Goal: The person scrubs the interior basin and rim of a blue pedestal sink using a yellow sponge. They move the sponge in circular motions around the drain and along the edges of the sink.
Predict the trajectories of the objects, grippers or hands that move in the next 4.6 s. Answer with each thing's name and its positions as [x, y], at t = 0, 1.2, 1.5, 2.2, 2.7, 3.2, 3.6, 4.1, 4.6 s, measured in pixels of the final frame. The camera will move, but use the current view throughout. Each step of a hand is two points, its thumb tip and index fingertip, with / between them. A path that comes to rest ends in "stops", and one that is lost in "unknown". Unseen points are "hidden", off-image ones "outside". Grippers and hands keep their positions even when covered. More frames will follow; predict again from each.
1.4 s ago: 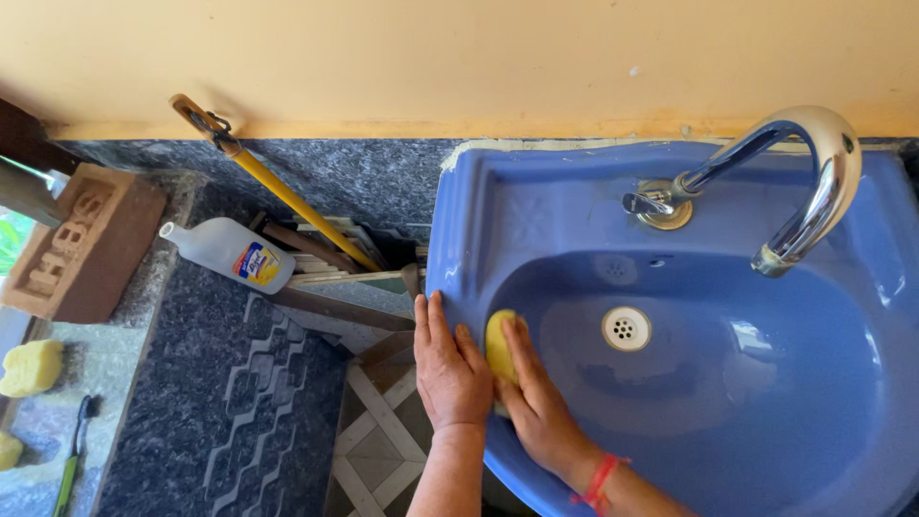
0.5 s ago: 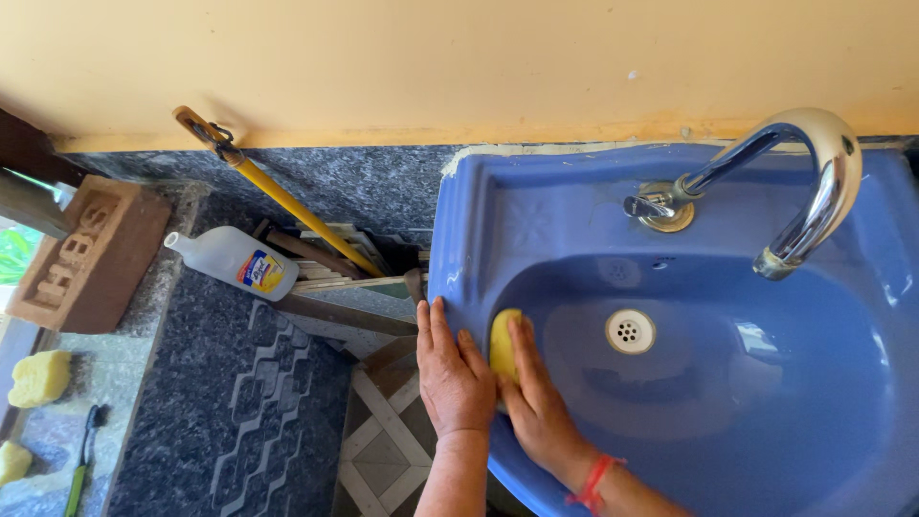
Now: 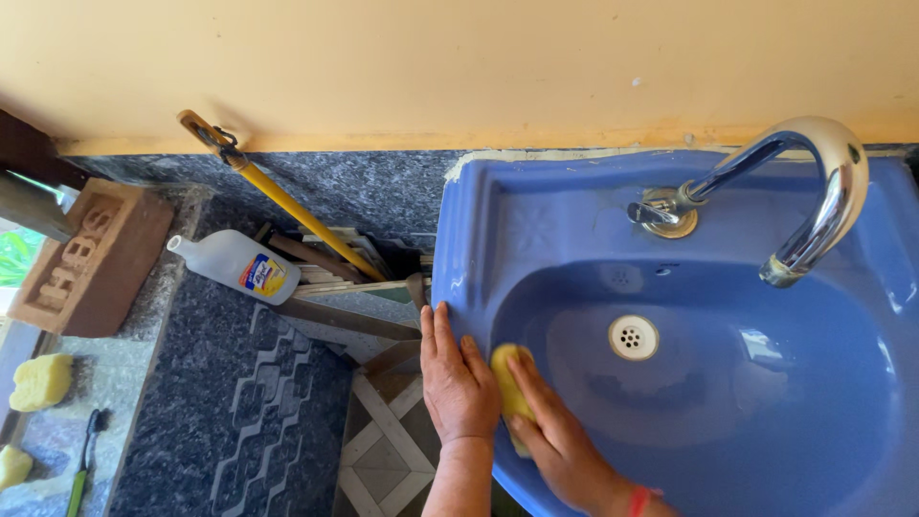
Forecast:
yellow sponge: [514, 393] [519, 352] [540, 401] [537, 380] [548, 394] [547, 385] [553, 342] [559, 345] [560, 344]
left hand: [467, 336]/[440, 303] [481, 332]/[440, 303] [482, 333]/[440, 304] [479, 336]/[438, 307] [480, 339]/[438, 310] [513, 355]/[485, 314] [530, 366]/[502, 321] [538, 361]/[509, 328] [533, 358]/[508, 328]
right hand: [521, 413]/[520, 352] [515, 375]/[526, 320] [540, 424]/[534, 365] [540, 404]/[537, 349] [554, 433]/[547, 374] [553, 400]/[556, 366] [551, 358]/[555, 329] [561, 367]/[561, 342] [562, 361]/[564, 338]

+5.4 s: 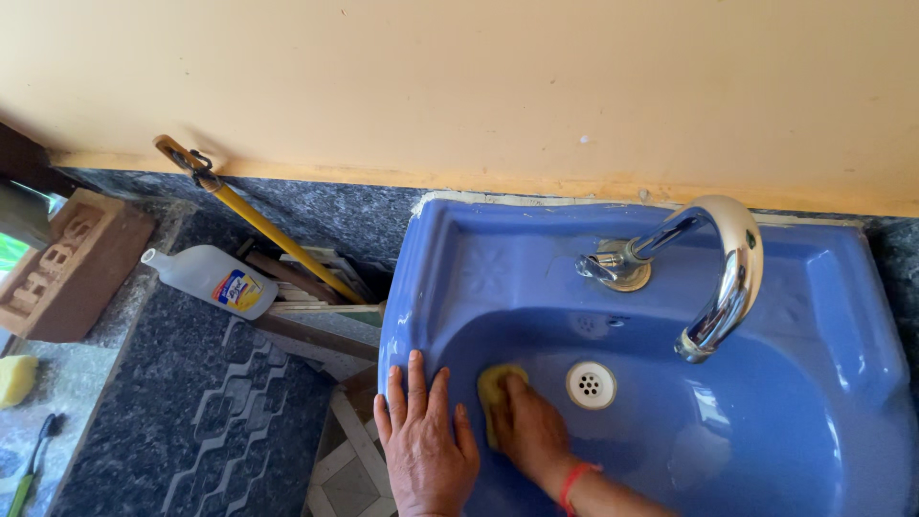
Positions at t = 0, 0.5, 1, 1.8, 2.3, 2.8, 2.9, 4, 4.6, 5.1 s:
yellow sponge: [500, 398] [504, 379] [500, 378] [506, 430] [506, 415] [502, 397] [508, 370] [522, 420] [547, 458] [549, 453]
right hand: [497, 407]/[507, 386] [501, 387]/[512, 371] [496, 384]/[508, 365] [505, 430]/[511, 403] [507, 425]/[511, 398] [506, 407]/[508, 384] [506, 391]/[511, 371] [526, 434]/[527, 408] [550, 473]/[542, 442] [553, 473]/[546, 439]

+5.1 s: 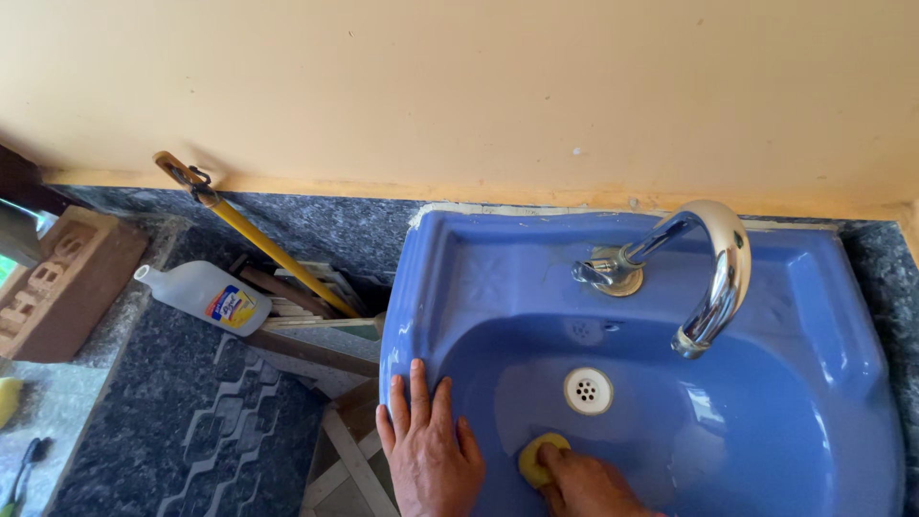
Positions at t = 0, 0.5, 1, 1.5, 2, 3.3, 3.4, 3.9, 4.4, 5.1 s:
yellow sponge: [544, 462] [545, 467] [548, 467] [547, 447] [536, 444] [542, 367] [540, 400] [552, 417] [563, 431] [548, 399]
left hand: [455, 423]/[439, 377] [461, 414]/[439, 372] [510, 457]/[485, 415] stops
right hand: [548, 482]/[541, 449] [546, 482]/[540, 457] [552, 482]/[551, 456] [551, 460]/[546, 435] [544, 458]/[542, 437] [543, 382]/[542, 371] [549, 419]/[549, 407] [561, 435]/[558, 417] [572, 451]/[560, 425] [558, 417]/[556, 401]

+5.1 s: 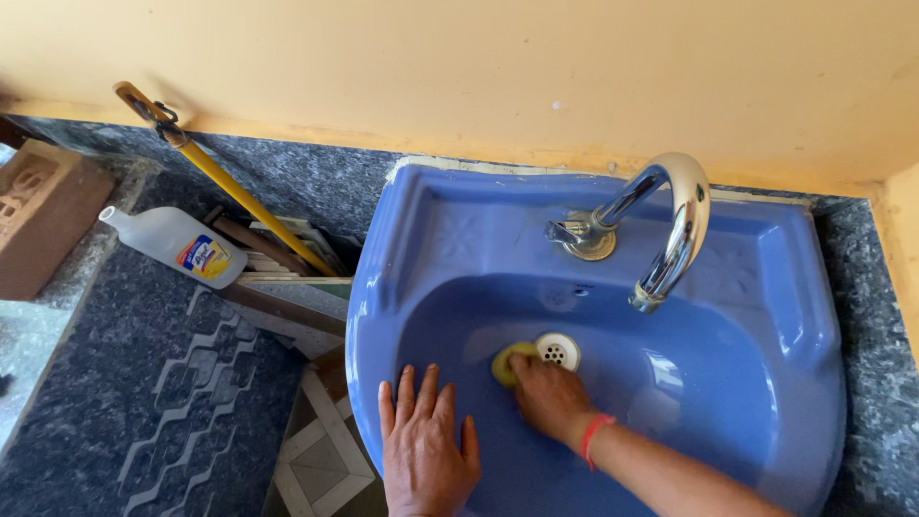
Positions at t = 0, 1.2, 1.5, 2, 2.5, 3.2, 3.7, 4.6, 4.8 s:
yellow sponge: [515, 366] [528, 383] [535, 350] [539, 351] [547, 345] [559, 385] [566, 406] [594, 400] [616, 371]
left hand: [463, 419]/[447, 381] [466, 422]/[448, 384] [465, 427]/[449, 388] [463, 426]/[448, 389] [468, 424]/[450, 386] [468, 426]/[449, 387] [496, 443]/[474, 388] [501, 434]/[486, 384] [491, 437]/[478, 392]
right hand: [524, 384]/[523, 369] [535, 402]/[534, 387] [536, 367]/[539, 351] [539, 367]/[539, 354] [542, 359]/[543, 346] [562, 407]/[556, 387] [575, 426]/[564, 406] [602, 403]/[592, 393] [618, 401]/[608, 391]

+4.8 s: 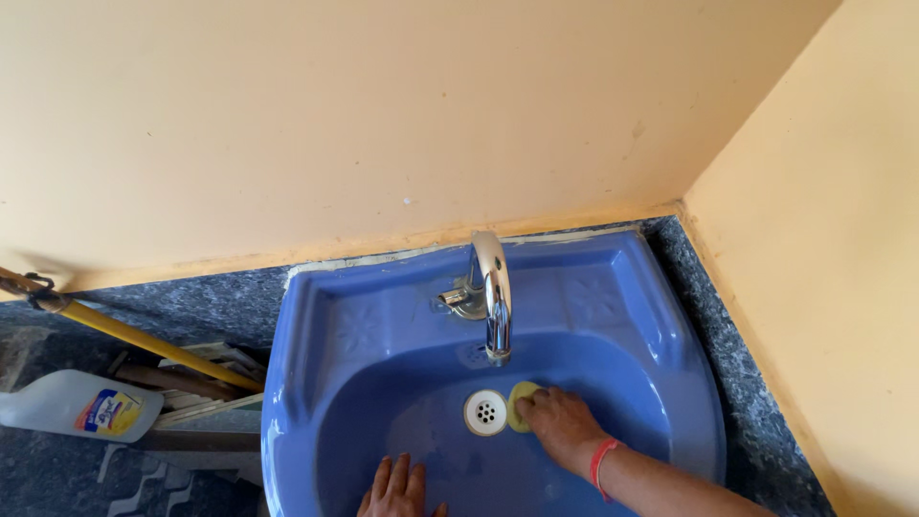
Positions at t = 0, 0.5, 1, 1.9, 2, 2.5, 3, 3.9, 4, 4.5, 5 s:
yellow sponge: [526, 406] [544, 417] [556, 422] [573, 427] [568, 414] [549, 408] [525, 403] [519, 390] [533, 401] [553, 410] [530, 393]
left hand: [438, 503]/[418, 461] [469, 480]/[448, 433] [540, 430]/[550, 395] [585, 445]/[566, 409] [577, 425]/[554, 396] [543, 423]/[535, 397] [521, 419]/[511, 396] [531, 406]/[505, 385] [546, 423]/[521, 395] [557, 429]/[534, 396] [535, 412]/[519, 390]
right hand: [538, 432]/[529, 426] [571, 337]/[569, 321] [574, 307]/[579, 288] [577, 302]/[580, 281] [578, 301]/[579, 279] [575, 302]/[578, 279] [580, 304]/[582, 282] [561, 311]/[570, 275] stops

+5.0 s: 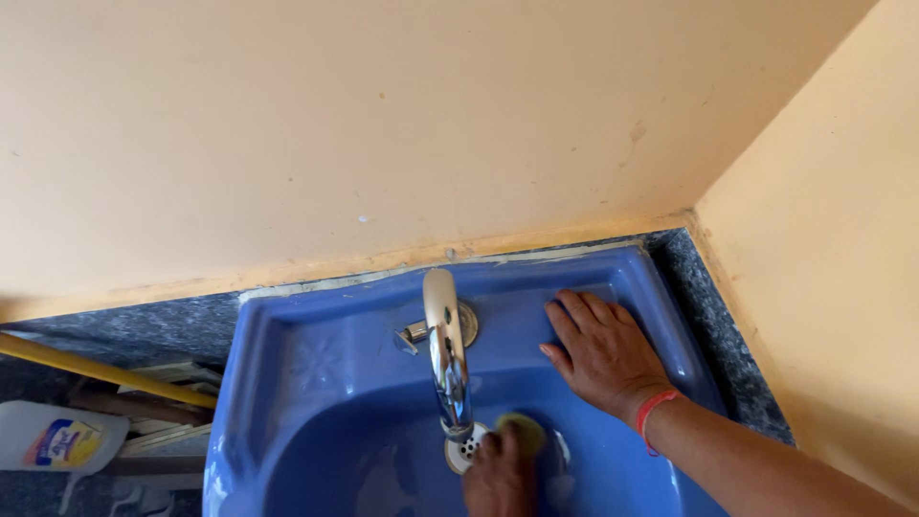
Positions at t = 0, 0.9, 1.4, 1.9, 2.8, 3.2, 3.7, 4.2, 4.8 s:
yellow sponge: [517, 438] [410, 444] [410, 448] [448, 441] [521, 436] [440, 439] [420, 440] [426, 441] [437, 434]
left hand: [526, 452]/[508, 426] [425, 457]/[391, 437] [425, 466]/[390, 445] [467, 452]/[437, 429] [531, 451]/[506, 418] [460, 454]/[424, 426] [444, 452]/[409, 431] [444, 452]/[405, 435] [460, 444]/[422, 430]

